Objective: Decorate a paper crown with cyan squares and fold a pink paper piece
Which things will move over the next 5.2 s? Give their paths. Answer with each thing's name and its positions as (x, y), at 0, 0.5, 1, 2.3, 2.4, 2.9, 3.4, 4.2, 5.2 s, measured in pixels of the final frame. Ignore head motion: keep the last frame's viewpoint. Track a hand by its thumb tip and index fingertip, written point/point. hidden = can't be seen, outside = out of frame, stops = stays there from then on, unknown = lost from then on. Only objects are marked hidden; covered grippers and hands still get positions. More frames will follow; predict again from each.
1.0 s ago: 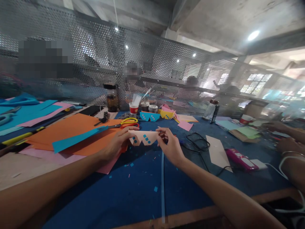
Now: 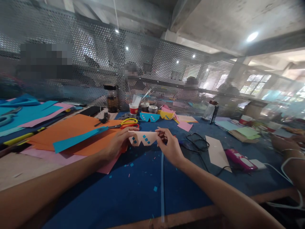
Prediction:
left hand: (136, 132)/(139, 130) (137, 133)/(139, 130) (137, 133)/(139, 131) (138, 143)/(139, 130) (138, 143)/(139, 130) (137, 143)/(139, 130) (140, 143)/(139, 129) (138, 140)/(139, 129) (134, 132)/(136, 124)

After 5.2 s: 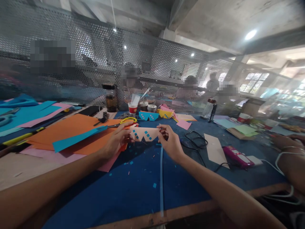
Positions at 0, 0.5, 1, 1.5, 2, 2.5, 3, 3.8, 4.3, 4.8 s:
left hand: (133, 130)/(135, 123) (133, 130)/(135, 126) (133, 131)/(135, 126) (133, 131)/(135, 126) (135, 131)/(137, 128) (136, 131)/(137, 130) stops

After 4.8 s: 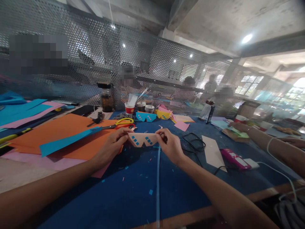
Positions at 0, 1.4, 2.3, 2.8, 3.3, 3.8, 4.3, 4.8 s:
peach paper glasses-shaped cutout with cyan squares: (143, 139) (148, 122) (144, 118) (145, 118) (146, 118) (146, 118) (149, 113) (152, 114)
left hand: (132, 135)/(134, 133) (131, 134)/(131, 127) (132, 135)/(132, 129) stops
right hand: (158, 135)/(156, 135) (156, 118)/(157, 119) (150, 113)/(151, 113) (149, 115)/(151, 114) (150, 114)/(152, 114) (150, 114)/(152, 113) (153, 109)/(155, 109) (157, 108)/(159, 107)

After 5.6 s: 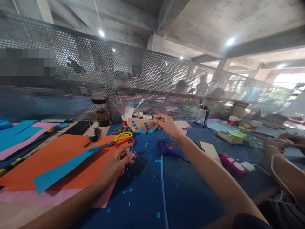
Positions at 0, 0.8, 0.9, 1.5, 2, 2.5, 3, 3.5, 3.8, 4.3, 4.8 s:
peach paper glasses-shaped cutout with cyan squares: (142, 125) (131, 133) (135, 127) (148, 117) (147, 117) (143, 124) (139, 128) (137, 129) (136, 131) (135, 132) (140, 127)
left hand: (136, 153)/(134, 145) (136, 151)/(135, 156) (136, 152)/(135, 157) (134, 150)/(134, 154) (129, 149)/(132, 153) (132, 161)/(138, 160) (134, 153)/(133, 148) (134, 155)/(133, 159) (134, 161)/(137, 163) (135, 159)/(138, 160) (133, 157)/(133, 159)
right hand: (153, 121)/(153, 121) (146, 126)/(146, 127) (149, 122)/(149, 123) (160, 114)/(161, 115) (160, 115)/(160, 116) (154, 119)/(155, 120) (151, 123)/(151, 124) (150, 124)/(150, 125) (148, 126)/(148, 127) (147, 127)/(147, 128) (152, 123)/(152, 124)

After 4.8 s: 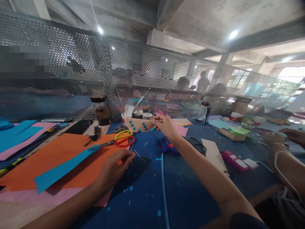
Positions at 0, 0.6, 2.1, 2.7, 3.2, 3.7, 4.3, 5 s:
peach paper glasses-shaped cutout with cyan squares: (140, 125) (151, 117) (162, 121) (161, 122) stops
left hand: (133, 155)/(133, 157) (133, 154)/(131, 159) (135, 154)/(132, 159) (135, 155)/(132, 160) (135, 155)/(131, 161) (137, 156)/(132, 160) (133, 151)/(134, 150) (133, 151)/(132, 151)
right hand: (152, 121)/(152, 122) (161, 114)/(161, 115) (167, 119)/(170, 117) (167, 121)/(170, 119) (167, 119)/(169, 117) (173, 123)/(171, 120) (176, 133)/(172, 131) (173, 136)/(169, 134)

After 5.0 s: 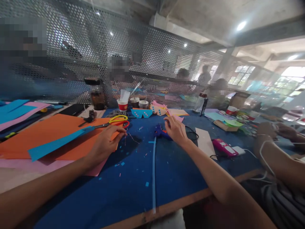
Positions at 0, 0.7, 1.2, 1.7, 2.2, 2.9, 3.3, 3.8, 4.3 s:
blue hot glue gun with long glue stick: (161, 132) (161, 132) (161, 132) (161, 133) (163, 127) stops
left hand: (126, 132)/(125, 133) (123, 130)/(125, 135) (125, 133)/(126, 134) (125, 135)/(126, 135) (124, 135)/(125, 136) (125, 135)/(125, 135) (125, 134)/(126, 135) (112, 128)/(113, 123) unknown
right hand: (166, 122)/(163, 120) (165, 123)/(162, 121) (167, 127)/(167, 129) (163, 139)/(166, 135) (164, 132)/(168, 129) (166, 132)/(170, 130) (165, 131)/(170, 130) (166, 128)/(170, 131) (166, 127)/(171, 130)

